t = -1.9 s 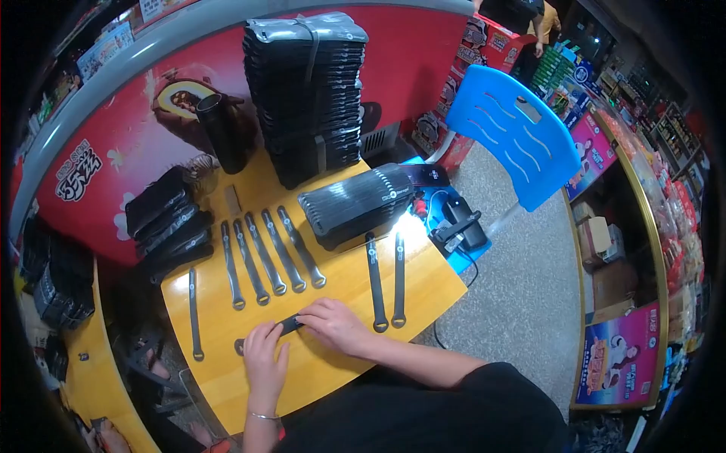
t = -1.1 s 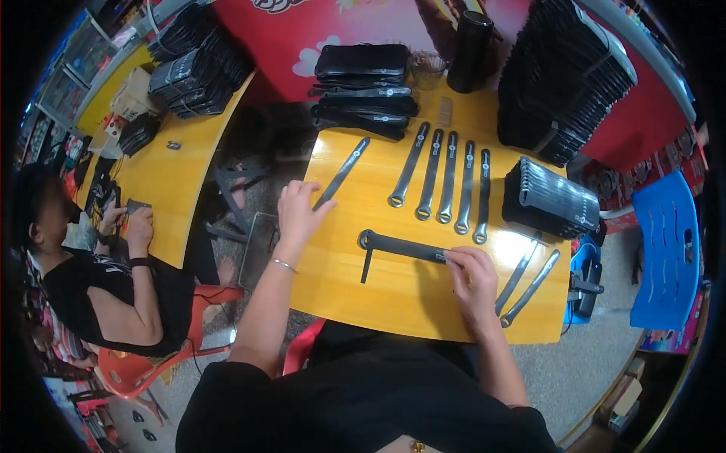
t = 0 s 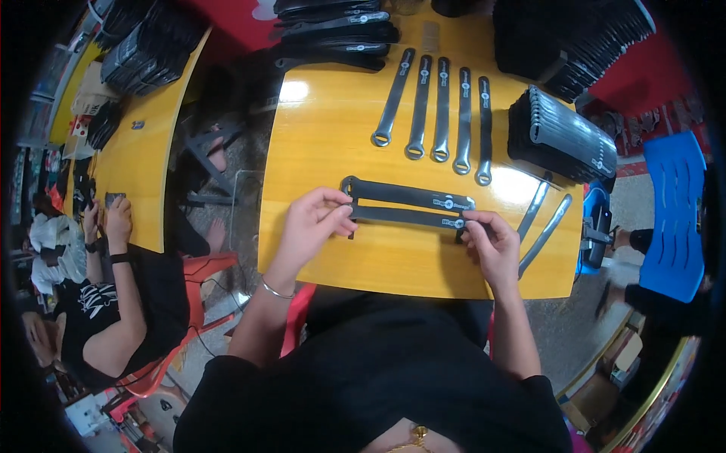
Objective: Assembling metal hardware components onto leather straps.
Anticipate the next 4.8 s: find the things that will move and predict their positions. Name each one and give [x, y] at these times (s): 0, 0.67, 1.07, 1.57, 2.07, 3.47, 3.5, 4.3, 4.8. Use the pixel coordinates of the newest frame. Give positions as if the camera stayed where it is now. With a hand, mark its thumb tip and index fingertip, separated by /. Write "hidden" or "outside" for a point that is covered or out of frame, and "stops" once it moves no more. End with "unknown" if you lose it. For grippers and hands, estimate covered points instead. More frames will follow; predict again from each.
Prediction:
black strap with white logo: [408, 217] [403, 200] [404, 196] [411, 195] [413, 194] [396, 200] stops
black strap with white logo: [395, 96] [395, 96] [395, 96] [395, 96] [395, 96] [380, 117] [382, 121] [404, 215] [406, 209]
left hand: [348, 207]/[354, 200] [347, 190]/[343, 188] [349, 188]/[346, 186] [346, 188]/[343, 186] [343, 190]/[342, 188] [365, 153]/[358, 142] [365, 160]/[360, 149] [346, 203]/[345, 196] [346, 195]/[344, 191]
right hand: [471, 223]/[466, 213] [472, 212]/[475, 206] [470, 211]/[476, 205] [468, 211]/[476, 208] [468, 207]/[477, 210] [402, 176]/[398, 165] [398, 171]/[392, 161] [474, 224]/[473, 215] [473, 220]/[479, 215]

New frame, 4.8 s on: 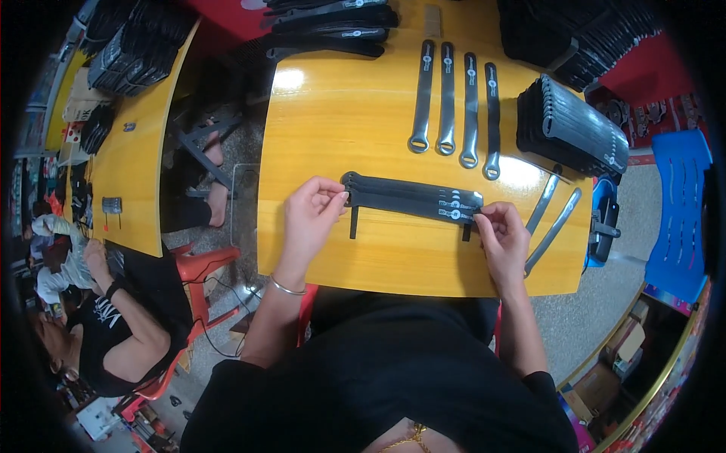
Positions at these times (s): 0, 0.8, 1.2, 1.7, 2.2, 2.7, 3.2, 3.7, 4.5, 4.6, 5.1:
black strap with white logo: [422, 96] [422, 96] [422, 96] [422, 96] [423, 95] [380, 92] [405, 137] [415, 234] [411, 208] stops
left hand: [348, 192]/[344, 187] [347, 192]/[345, 189] [347, 192]/[344, 188] [347, 192]/[344, 189] [420, 144]/[417, 131] [380, 136]/[367, 116] [382, 167]/[380, 161] [353, 232]/[359, 225] [347, 199]/[344, 195] stops
right hand: [480, 216]/[487, 211] [478, 212]/[489, 210] [478, 210]/[490, 208] [478, 209]/[491, 204] [492, 207]/[502, 188] [479, 208]/[490, 187] [429, 176]/[432, 146] [479, 231]/[475, 221] [478, 218]/[482, 211] stops

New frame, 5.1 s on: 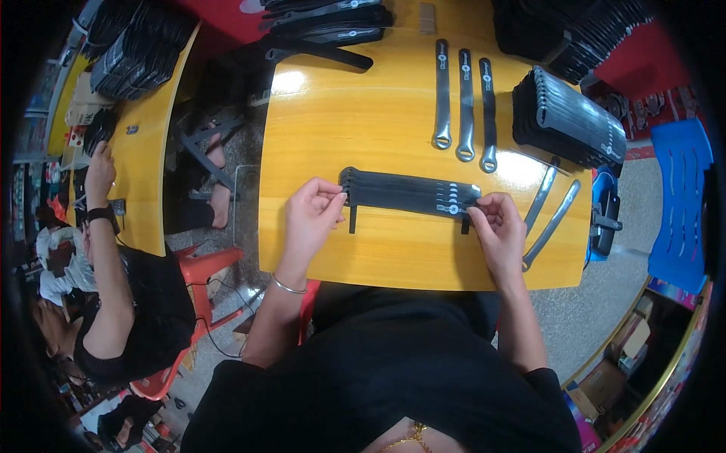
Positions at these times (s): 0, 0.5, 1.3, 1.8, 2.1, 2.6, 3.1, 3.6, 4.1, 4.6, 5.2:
black strap with white logo: [554, 225] [554, 225] [554, 225] [550, 227] [549, 233] [544, 261] [535, 265] [551, 304] [462, 271] [410, 222] [411, 208]
left hand: [346, 192]/[342, 191] [346, 193]/[341, 192] [345, 192]/[340, 191] [369, 201]/[365, 182] [478, 252]/[481, 201] [473, 256]/[479, 201] [503, 284]/[523, 246] [512, 292]/[523, 230] [419, 255]/[428, 251] [350, 213]/[356, 200] [344, 202]/[345, 197]
right hand: [475, 207]/[484, 201] [473, 207]/[485, 202] [474, 205]/[487, 200] [557, 222]/[556, 212] [558, 235]/[558, 221] [556, 263]/[560, 252] [548, 262]/[553, 256] [556, 303]/[557, 293] [490, 269]/[493, 255] [478, 220]/[479, 210] [483, 217]/[483, 208]

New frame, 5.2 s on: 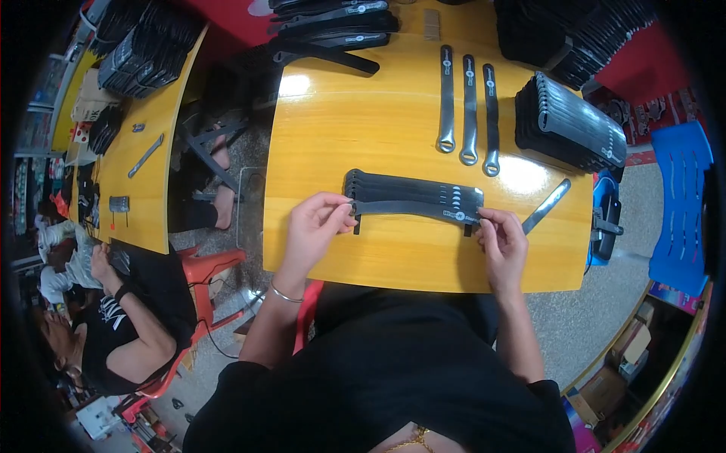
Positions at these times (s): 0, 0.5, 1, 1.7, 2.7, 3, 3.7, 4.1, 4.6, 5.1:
black strap with white logo: [538, 215] [538, 215] [538, 215] [538, 215] [538, 215] [538, 215] [529, 243] [512, 229] [418, 248] [413, 219]
left hand: [349, 204]/[350, 198] [351, 200]/[348, 197] [347, 198]/[345, 198] [348, 198]/[346, 198] [349, 201]/[344, 200] [346, 198]/[339, 194] [446, 268]/[458, 210] [459, 261]/[470, 207] [364, 231]/[373, 224] [348, 210]/[347, 202]
right hand: [486, 220]/[486, 211] [483, 219]/[489, 213] [479, 217]/[489, 214] [478, 214]/[489, 211] [478, 214]/[488, 211] [498, 212]/[504, 205] [540, 247]/[547, 235] [516, 237]/[517, 229] [457, 260]/[453, 246] [475, 230]/[478, 218]

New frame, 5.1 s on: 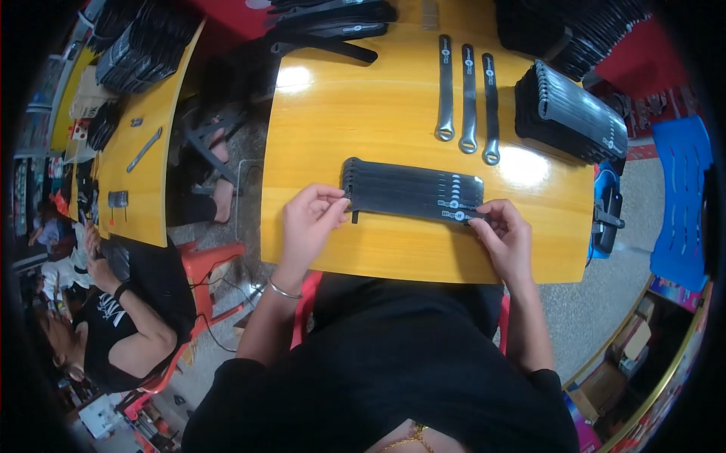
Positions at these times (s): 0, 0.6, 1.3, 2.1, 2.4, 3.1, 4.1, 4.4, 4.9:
black strap with white logo: [446, 87] [446, 87] [446, 87] [420, 83] [469, 175] [413, 218] [411, 208] stops
left hand: [347, 199]/[345, 192] [350, 191]/[345, 188] [349, 191]/[342, 190] [369, 191]/[360, 167] [383, 202]/[387, 184] [345, 208]/[348, 201] [348, 196]/[344, 193] stops
right hand: [475, 219]/[479, 207] [477, 213]/[488, 207] [475, 209]/[491, 204] [425, 103]/[436, 87] [414, 197]/[411, 185] [485, 229]/[485, 218] [478, 217]/[490, 212] stops

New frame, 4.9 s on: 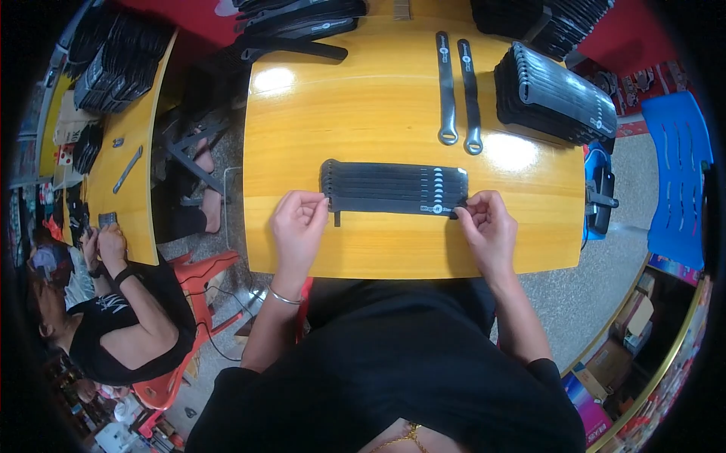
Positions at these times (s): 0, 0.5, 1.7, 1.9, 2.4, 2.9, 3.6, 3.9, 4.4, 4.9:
black strap with white logo: [446, 87] [446, 87] [398, 228] [397, 219] [394, 212] stops
black strap with white logo: [471, 96] [471, 96] [471, 96] [471, 96] [471, 96] [471, 96] [471, 96] [471, 96] [470, 95] [427, 110]
left hand: [327, 200]/[325, 198] [323, 200]/[319, 194] [333, 227]/[338, 219] [329, 214]/[331, 207] [330, 204]/[327, 203] [328, 204]/[324, 204] [328, 205]/[325, 205] [329, 205]/[324, 202] [328, 207]/[323, 204] [376, 224]/[367, 188]
right hand: [462, 206]/[476, 202] [481, 183]/[488, 172] [470, 224]/[466, 213] [467, 221]/[470, 213] [464, 216]/[473, 210] [461, 215]/[473, 209] [459, 210]/[477, 203] [461, 210]/[478, 202] [480, 139]/[481, 121] [417, 166]/[416, 152]

